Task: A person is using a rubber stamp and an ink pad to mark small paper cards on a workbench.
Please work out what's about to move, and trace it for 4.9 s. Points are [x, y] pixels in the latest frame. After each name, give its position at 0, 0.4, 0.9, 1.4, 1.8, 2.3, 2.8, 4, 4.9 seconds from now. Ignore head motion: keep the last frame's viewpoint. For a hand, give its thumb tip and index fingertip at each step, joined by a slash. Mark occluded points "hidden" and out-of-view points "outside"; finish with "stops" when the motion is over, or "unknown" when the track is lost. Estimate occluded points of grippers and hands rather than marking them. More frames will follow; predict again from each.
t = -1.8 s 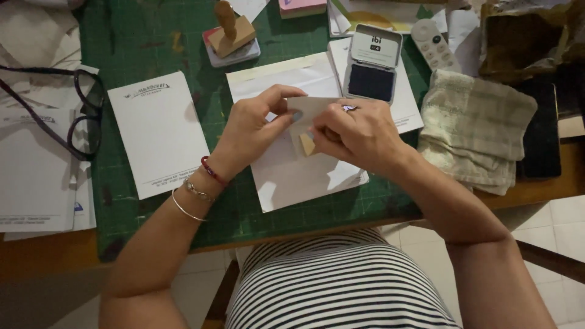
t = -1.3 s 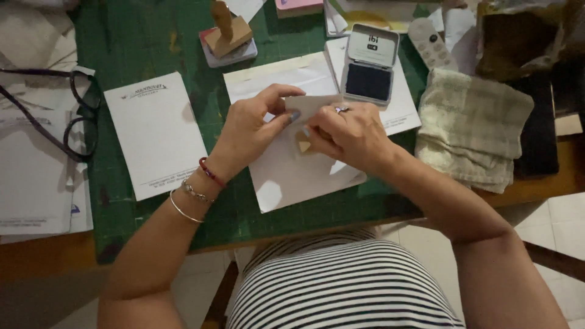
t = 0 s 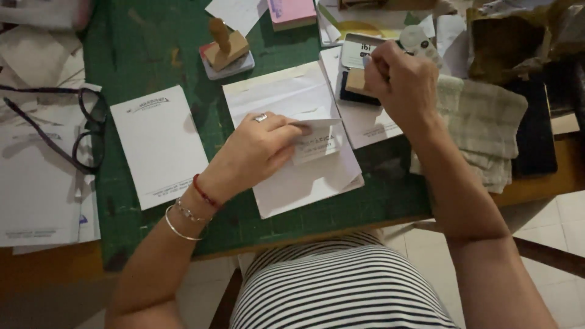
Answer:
wooden rubber stamp: [360, 82] [359, 83] [358, 81] [361, 80] [370, 91] [306, 146] [303, 149] [353, 85] [360, 81]
small block of white paper cards: [316, 141] [315, 139] [316, 139] [315, 141] [311, 139] [299, 132] [296, 134] [315, 141] [317, 140]
left hand: [297, 146]/[306, 132] [302, 166]/[306, 130] [298, 145]/[303, 138] [296, 132]/[300, 124] [288, 127]/[292, 107] [286, 121]/[290, 97] [286, 123]/[291, 98] [297, 132]/[298, 134] [305, 169]/[307, 131]
right hand: [371, 59]/[378, 69] [369, 59]/[377, 68] [368, 60]/[378, 67] [371, 57]/[379, 64] [385, 66]/[389, 76] [305, 137]/[313, 133] [304, 143]/[311, 135] [368, 63]/[373, 72] [372, 55]/[378, 65]

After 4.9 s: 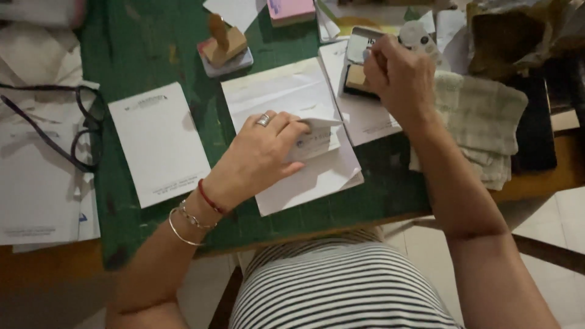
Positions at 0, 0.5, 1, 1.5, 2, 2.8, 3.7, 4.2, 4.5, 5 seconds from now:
wooden rubber stamp: [359, 77] [359, 78] [360, 77] [365, 73] [308, 145] [303, 148] [385, 75] [361, 76] [384, 62] [405, 51]
small block of white paper cards: [316, 136] [317, 134] [317, 136] [314, 134] [301, 132] [297, 132] [311, 134] stops
ink pad tin with hinged lid: [349, 75] [349, 75] [349, 75] [349, 75] [349, 75] [349, 75] [349, 75] [349, 75] [349, 75] [371, 76]
left hand: [304, 166]/[306, 128] [304, 160]/[306, 128] [299, 139]/[300, 134] [291, 128]/[290, 110] [287, 120]/[293, 100] [289, 122]/[294, 100] [289, 120]/[291, 103] [300, 152]/[304, 136] [268, 115]/[268, 95] [219, 48]/[197, 16]
right hand: [371, 50]/[378, 61] [371, 52]/[378, 60] [374, 50]/[381, 59] [381, 48]/[385, 59] [310, 132]/[316, 129] [303, 137]/[313, 133] [406, 40]/[406, 58] [372, 51]/[380, 60] [396, 30]/[400, 33] [388, 37]/[401, 40]

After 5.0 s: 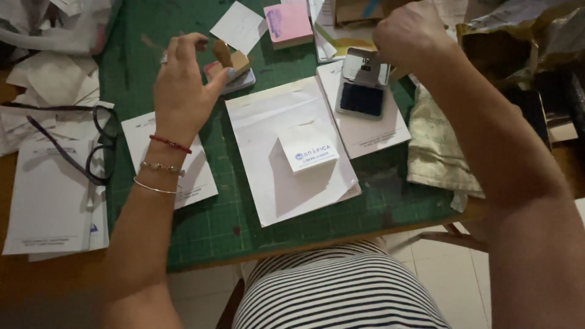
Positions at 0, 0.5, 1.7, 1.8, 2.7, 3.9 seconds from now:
wooden rubber stamp: [399, 69] hidden [420, 68] [421, 67] [425, 65] [401, 76]
ink pad tin with hinged lid: [362, 94] [353, 99] [362, 114] [362, 114] [362, 105] [224, 46]
wooden rubber stamp: [229, 63] [231, 62] [366, 94] [366, 93] [364, 86] [216, 30]
left hand: [224, 72]/[204, 45] [226, 76]/[212, 52] [365, 89]/[358, 89] [362, 100]/[363, 80] [354, 112]/[355, 88] [232, 93]/[230, 60]
right hand: [382, 57]/[395, 59] [388, 117]/[395, 114] [435, 41]/[435, 53] [436, 40]/[436, 51] [439, 35]/[440, 50] [414, 48]/[418, 60]

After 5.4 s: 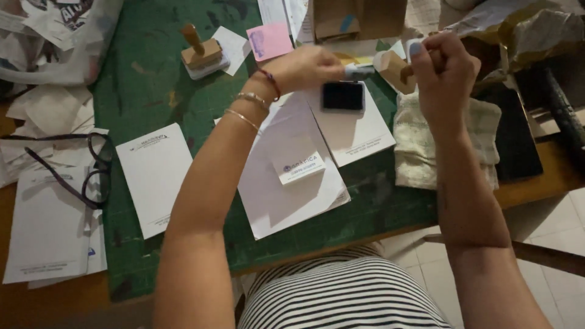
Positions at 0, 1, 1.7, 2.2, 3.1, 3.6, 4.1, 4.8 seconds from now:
wooden rubber stamp: [402, 73] [344, 103] [344, 102] [344, 102] [339, 103] stops
ink pad tin with hinged lid: [344, 93] [321, 103] stops
left hand: [349, 71]/[337, 85] [294, 184]/[291, 144] [279, 165]/[290, 154] [291, 166]/[287, 172] [290, 186]/[288, 166] [286, 176]/[289, 161] [286, 169]/[289, 167] [288, 175]/[292, 159]
right hand: [417, 45]/[417, 58] [347, 83]/[355, 89] [348, 85]/[356, 88] [349, 84]/[356, 88] [340, 85]/[351, 89] stops

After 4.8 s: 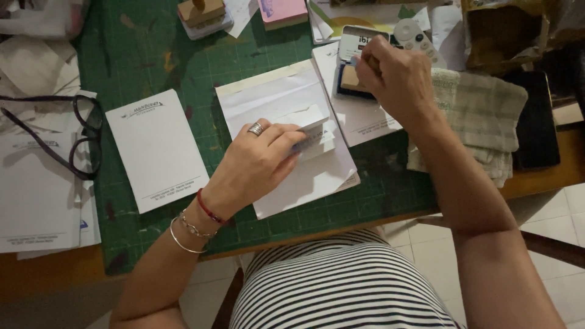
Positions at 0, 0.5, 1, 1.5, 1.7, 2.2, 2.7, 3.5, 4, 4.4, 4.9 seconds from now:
wooden rubber stamp: [354, 79] [352, 79] [352, 79] [353, 78] [354, 78] [358, 78] [351, 78] [302, 145] [299, 149] [298, 150] [371, 81]
small block of white paper cards: [310, 134] [309, 135] [310, 137] [311, 139] [311, 139] [311, 137] [308, 137] [297, 130] [295, 133] [293, 134] [310, 137]
left hand: [297, 154]/[302, 137] [300, 144]/[295, 143] [294, 144]/[293, 143] [293, 145]/[295, 143] [293, 142]/[297, 142] [298, 138]/[297, 134] [294, 134]/[302, 133] [291, 127]/[305, 106] [291, 127]/[305, 106] [291, 125]/[306, 103] [293, 143]/[302, 141]
right hand: [359, 59]/[369, 63] [359, 58]/[369, 62] [358, 59]/[368, 61] [343, 75]/[367, 40] [314, 132]/[325, 85] [355, 74]/[363, 41] [358, 67]/[367, 60] [307, 146]/[307, 134] [302, 149]/[302, 140] [301, 151]/[302, 140] [378, 63]/[392, 57]

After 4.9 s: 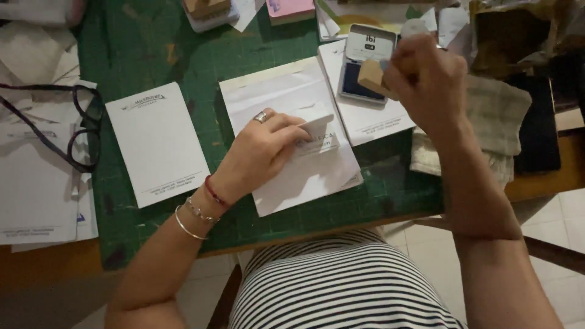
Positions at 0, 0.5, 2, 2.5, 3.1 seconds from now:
wooden rubber stamp: [378, 79] [359, 75] [308, 138] [302, 147] [360, 98]
small block of white paper cards: [314, 134] [314, 131] [304, 127] [297, 134] [313, 132]
left hand: [297, 140]/[306, 138] [301, 161]/[305, 136] [291, 127]/[306, 119] [288, 129]/[303, 116] [288, 131]/[306, 127]
right hand: [385, 60]/[400, 56] [365, 65]/[378, 57] [314, 137]/[317, 125] [302, 144]/[304, 134] [371, 87]/[376, 86]

